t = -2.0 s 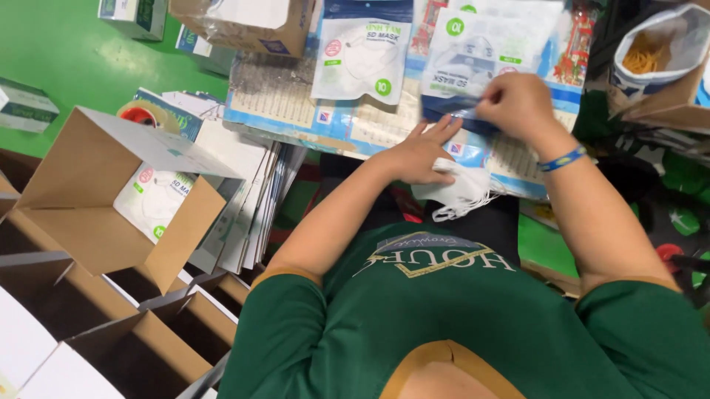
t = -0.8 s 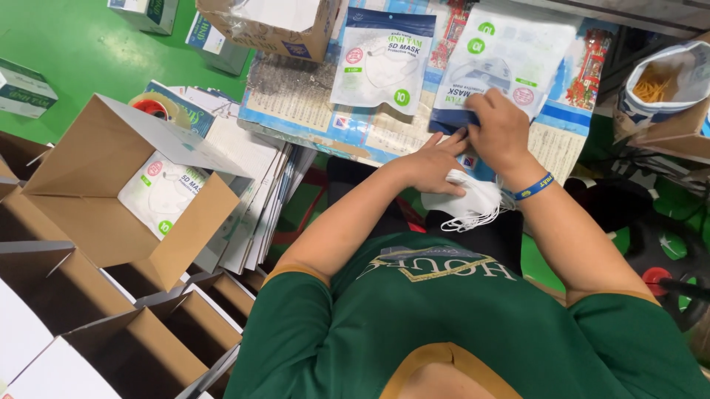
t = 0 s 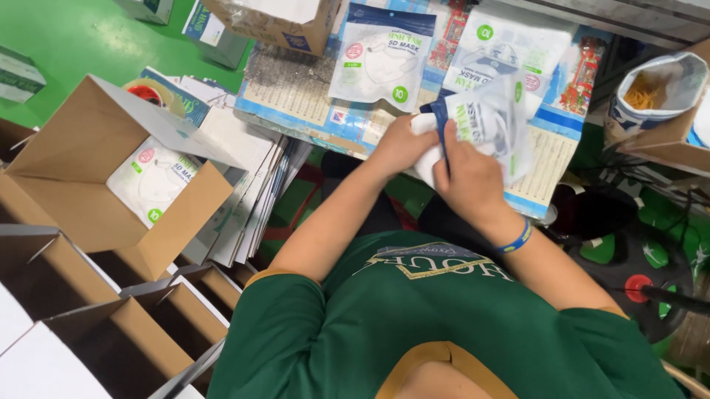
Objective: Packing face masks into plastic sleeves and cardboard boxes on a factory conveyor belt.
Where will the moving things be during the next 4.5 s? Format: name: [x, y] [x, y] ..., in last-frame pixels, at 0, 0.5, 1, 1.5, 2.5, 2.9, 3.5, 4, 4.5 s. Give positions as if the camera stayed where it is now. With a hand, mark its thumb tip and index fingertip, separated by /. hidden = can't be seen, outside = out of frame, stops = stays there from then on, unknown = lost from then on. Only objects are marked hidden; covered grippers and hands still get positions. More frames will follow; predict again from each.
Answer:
white and navy plastic mask sleeve: [483, 127] [462, 227] [460, 214] [379, 63] [375, 28] [376, 44] stops
left hand: [440, 142]/[440, 136] [451, 242]/[456, 237] [443, 201]/[445, 193] [400, 57]/[389, 14] [416, 69]/[409, 27] [401, 105]/[399, 78] [362, 110]/[373, 113] [368, 117]/[369, 120] [376, 115]/[373, 111]
right hand: [442, 159]/[448, 122] [449, 233]/[439, 193] [469, 196]/[461, 189] [421, 57]/[441, 29] [445, 145]/[452, 127] [446, 143]/[452, 126] [441, 146]/[447, 129] [439, 149]/[445, 135] outside

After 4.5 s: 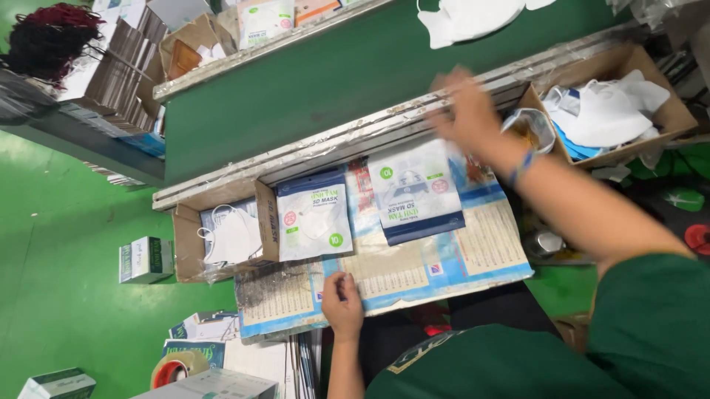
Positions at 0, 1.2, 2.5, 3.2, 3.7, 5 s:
stack of white face masks: [472, 19] [392, 64] outside [464, 327] [421, 315] hidden
white and navy plastic mask sleeve: [416, 193] [416, 193] [416, 193] [426, 213] [424, 226] [499, 344]
left hand: [348, 278]/[344, 276] [388, 95]/[356, 82] [417, 345]/[417, 306] [459, 308]/[439, 254] [416, 298]/[418, 280] [468, 360]/[466, 343]
right hand: [434, 122]/[441, 94] [413, 74]/[417, 59] [460, 292]/[446, 278] [442, 241]/[438, 231] [428, 252]/[419, 248] [473, 347]/[463, 332]

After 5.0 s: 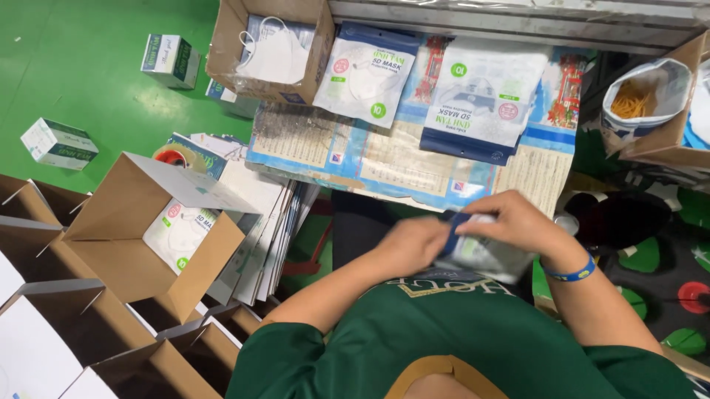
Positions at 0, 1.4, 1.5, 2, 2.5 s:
white and navy plastic mask sleeve: [488, 246] [365, 60] stops
left hand: [449, 247]/[454, 236] [419, 112]/[413, 73] [430, 146]/[430, 116] [425, 157]/[421, 135] [423, 155]/[420, 135]
right hand: [463, 236]/[459, 223] [512, 148]/[534, 126] [509, 149]/[535, 124] [498, 150]/[542, 115] [502, 149]/[548, 116]

